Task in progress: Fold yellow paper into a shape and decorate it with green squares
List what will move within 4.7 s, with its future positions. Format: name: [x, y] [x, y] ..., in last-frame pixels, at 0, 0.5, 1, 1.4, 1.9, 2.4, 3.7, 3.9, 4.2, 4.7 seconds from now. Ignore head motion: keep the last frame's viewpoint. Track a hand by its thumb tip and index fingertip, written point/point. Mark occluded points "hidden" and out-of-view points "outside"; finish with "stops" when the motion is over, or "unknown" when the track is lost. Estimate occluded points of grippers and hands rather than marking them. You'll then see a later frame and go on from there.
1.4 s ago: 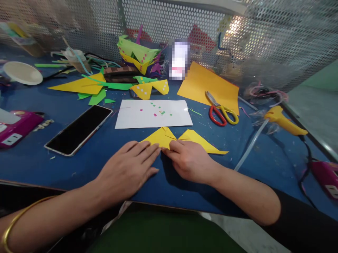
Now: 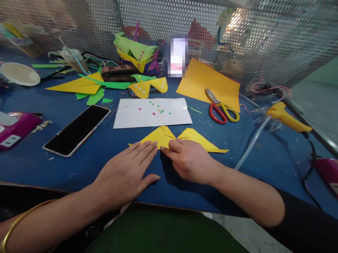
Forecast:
left hand: [158, 174]/[158, 148] [132, 170]/[136, 146] [151, 166]/[158, 150] [162, 176]/[160, 150] [168, 177]/[168, 151] [168, 174]/[170, 150] [169, 155]/[172, 155] [167, 152]/[170, 153] [180, 159]/[184, 149] [178, 156]/[184, 147]
right hand: [171, 157]/[163, 152] [172, 157]/[164, 153] [172, 158]/[163, 153] [185, 150]/[171, 141] [181, 165]/[171, 151] [193, 167]/[182, 151] [198, 157]/[191, 153] [201, 156]/[197, 153] [203, 159]/[197, 153] [218, 156]/[212, 151]

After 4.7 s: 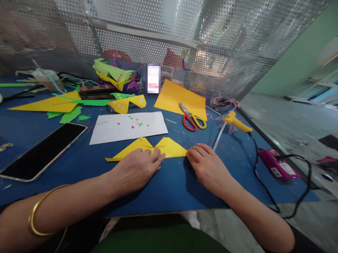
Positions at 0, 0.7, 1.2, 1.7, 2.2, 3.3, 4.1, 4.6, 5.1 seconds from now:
left hand: [156, 165]/[162, 157] [153, 158]/[149, 161] [155, 155]/[151, 161] [154, 153]/[153, 158] [153, 151]/[149, 155] [156, 168]/[154, 168] [160, 171]/[160, 168] [161, 173]/[164, 163] [167, 173]/[167, 163]
right hand: [191, 161]/[187, 157] [165, 160]/[169, 162] [166, 154]/[165, 158] [166, 152]/[165, 156] [168, 152]/[166, 155] [173, 151]/[173, 152] [178, 151]/[177, 154] [179, 151]/[177, 148] [180, 151]/[179, 147]

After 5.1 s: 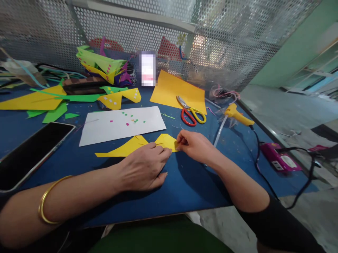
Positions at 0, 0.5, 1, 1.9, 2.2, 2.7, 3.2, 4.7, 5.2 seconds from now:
left hand: [167, 172]/[166, 161] [166, 173]/[169, 160] [167, 171]/[171, 158] [170, 168]/[178, 151] [170, 168]/[178, 151] [169, 169]/[177, 151] [169, 173]/[171, 156] stops
right hand: [179, 147]/[178, 144] [180, 147]/[179, 142] [185, 145]/[185, 143] [188, 145]/[187, 143] [189, 145]/[187, 142] [190, 160]/[180, 150] [187, 153]/[182, 151] [166, 109]/[168, 104] [176, 96]/[177, 99]

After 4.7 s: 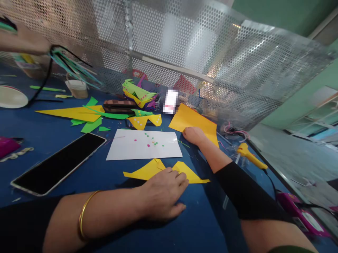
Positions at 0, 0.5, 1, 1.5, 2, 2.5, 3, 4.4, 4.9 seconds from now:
golden yellow paper sheet: [195, 124] [197, 120] [194, 117] [196, 117] [197, 122] [197, 122] [196, 123] [199, 126] [199, 126]
left hand: [186, 208]/[187, 186] [186, 207]/[187, 186] [185, 208]/[187, 186] [186, 207]/[187, 186] [186, 207]/[188, 186] [186, 207]/[187, 186] [186, 207]/[188, 186] [185, 203]/[190, 183] [174, 203]/[177, 185]
right hand: [182, 135]/[185, 131] [193, 126]/[193, 128] [199, 122]/[200, 124] [198, 122]/[198, 126] [191, 129]/[194, 128] [191, 131]/[190, 132] [189, 132]/[189, 133] [206, 194]/[196, 183] [192, 202]/[184, 179]

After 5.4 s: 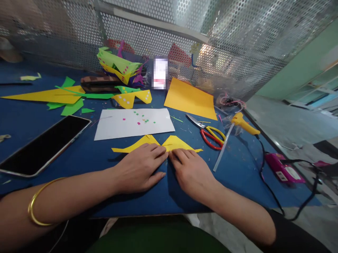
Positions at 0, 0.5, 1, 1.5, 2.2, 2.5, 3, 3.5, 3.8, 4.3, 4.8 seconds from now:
left hand: [164, 173]/[168, 159] [159, 152]/[155, 156] [157, 150]/[150, 155] [154, 149]/[148, 155] [152, 150]/[146, 154] [149, 150]/[144, 155] [147, 150]/[143, 153] [145, 151]/[140, 155] [145, 150]/[141, 154] [143, 150]/[139, 155] [144, 151]/[138, 156]
right hand: [175, 166]/[168, 156] [177, 165]/[168, 154] [175, 166]/[165, 151] [167, 167]/[161, 157] [167, 167]/[157, 154] [168, 168]/[157, 154] [168, 167]/[156, 154] [167, 168]/[153, 154] [166, 167]/[150, 154] stops

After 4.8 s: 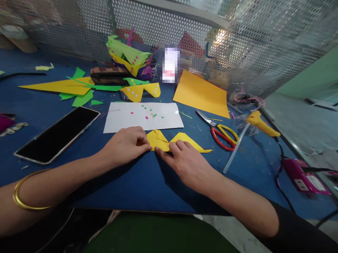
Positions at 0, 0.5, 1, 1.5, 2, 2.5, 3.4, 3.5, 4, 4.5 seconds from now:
left hand: [151, 145]/[145, 150] [150, 145]/[144, 149] [142, 144]/[137, 149] [141, 145]/[135, 147] [138, 145]/[130, 147] [134, 145]/[125, 147] [115, 146]/[123, 144] [112, 150]/[125, 143] [130, 168]/[133, 153] [132, 160]/[130, 154]
right hand: [170, 162]/[157, 148] [171, 161]/[156, 148] [163, 160]/[154, 150] [158, 159]/[150, 151] [158, 160]/[150, 154] [158, 161]/[149, 153] [160, 161]/[149, 152] [159, 161]/[149, 153] [161, 161]/[150, 153] [182, 161]/[187, 167]

